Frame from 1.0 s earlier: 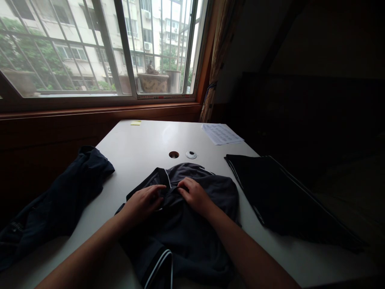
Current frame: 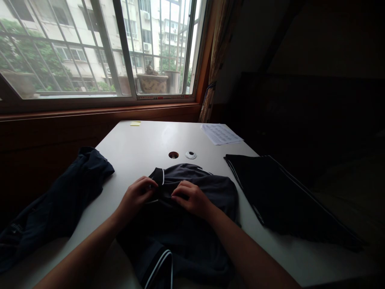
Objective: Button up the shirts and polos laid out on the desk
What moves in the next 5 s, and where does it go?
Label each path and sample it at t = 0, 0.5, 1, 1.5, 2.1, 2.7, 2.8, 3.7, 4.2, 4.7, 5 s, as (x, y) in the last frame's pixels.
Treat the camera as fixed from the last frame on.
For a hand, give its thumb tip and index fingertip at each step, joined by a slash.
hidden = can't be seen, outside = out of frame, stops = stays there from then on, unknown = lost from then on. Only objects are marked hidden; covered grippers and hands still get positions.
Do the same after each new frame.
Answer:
navy polo shirt with white trim: (182, 221) (167, 206) (157, 201) (158, 200) (158, 198) (159, 199) (160, 199) (159, 186) (165, 188) (163, 187) (167, 187)
left hand: (155, 189)/(157, 188) (120, 167)/(118, 165) (98, 164)/(94, 161) (94, 164)/(88, 160) (97, 165)/(92, 160) (100, 164)/(95, 161) (100, 165)/(96, 161) (100, 165)/(95, 162) (106, 166)/(102, 163) (106, 165)/(101, 162) (153, 191)/(154, 171)
right hand: (174, 199)/(172, 198) (203, 166)/(198, 172) (192, 192)/(196, 185) (219, 173)/(217, 170) (230, 159)/(231, 156) (206, 184)/(208, 191) (205, 192)/(199, 191) (248, 164)/(241, 161) (208, 174)/(202, 171) (192, 182)/(187, 178) (204, 182)/(200, 175)

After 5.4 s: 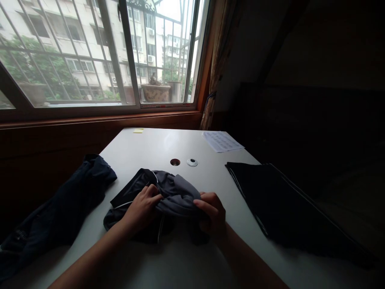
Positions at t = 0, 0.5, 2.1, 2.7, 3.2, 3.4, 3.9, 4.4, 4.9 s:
navy polo shirt with white trim: (167, 202) (155, 199) (31, 168) (61, 185) (81, 196) (84, 196) (80, 185) stops
right hand: (202, 210)/(196, 201) (174, 214)/(180, 181) (178, 201)/(173, 199) (178, 203)/(173, 201) (179, 204)/(173, 203) (179, 204)/(173, 203) (201, 183)/(196, 181) (240, 176)/(244, 173) (237, 177)/(234, 176)

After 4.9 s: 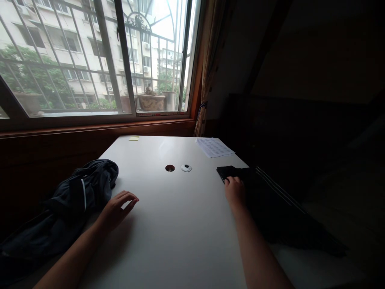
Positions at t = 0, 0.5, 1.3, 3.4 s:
black shirt: (271, 206) (198, 201) (164, 206) (176, 197)
left hand: (136, 202)/(137, 203) (146, 218)/(153, 198) (122, 194)/(124, 179) (112, 189)/(110, 176)
right hand: (227, 180)/(225, 179) (163, 222)/(161, 221) (196, 184)/(193, 180) (240, 178)/(244, 172)

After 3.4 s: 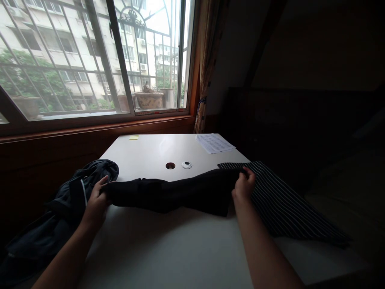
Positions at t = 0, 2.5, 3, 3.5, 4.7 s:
black shirt: (176, 194) (175, 193) (158, 203) (151, 217) (152, 229)
left hand: (112, 188)/(110, 175) (153, 211)/(160, 205) unknown

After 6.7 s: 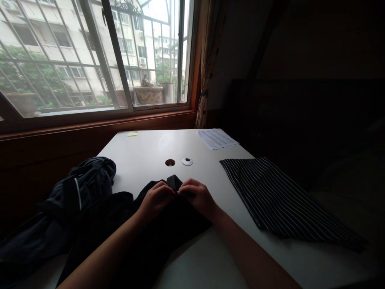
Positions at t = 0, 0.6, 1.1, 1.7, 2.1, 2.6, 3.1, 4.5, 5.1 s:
left hand: (174, 196)/(176, 196) (173, 194)/(171, 196) (175, 197)/(175, 196) (176, 203)/(173, 202) (175, 199)/(172, 197) (169, 189)/(171, 187) (167, 186)/(173, 183) (168, 193)/(166, 193) (169, 203)/(169, 200)
right hand: (183, 195)/(179, 194) (183, 192)/(181, 177) (184, 192)/(181, 189) (182, 195)/(179, 193) (183, 193)/(179, 190) (189, 194)/(179, 188) (195, 187)/(187, 181) (195, 183)/(188, 181) (195, 181)/(189, 179)

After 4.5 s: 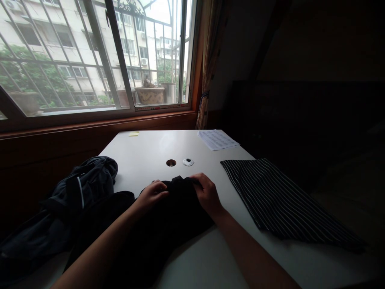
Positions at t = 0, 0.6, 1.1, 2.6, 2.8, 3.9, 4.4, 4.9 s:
left hand: (169, 192)/(168, 192) (170, 202)/(170, 199) (167, 199)/(167, 199) (168, 206)/(172, 203) (169, 202)/(170, 201) (161, 203)/(160, 200) (163, 208)/(160, 205) (165, 199)/(167, 198)
right hand: (196, 183)/(189, 181) (196, 181)/(190, 179) (195, 183)/(189, 181) (196, 183)/(189, 180) (196, 181)/(191, 179) (199, 180)/(194, 176) (177, 205)/(170, 191) (176, 202)/(173, 199)

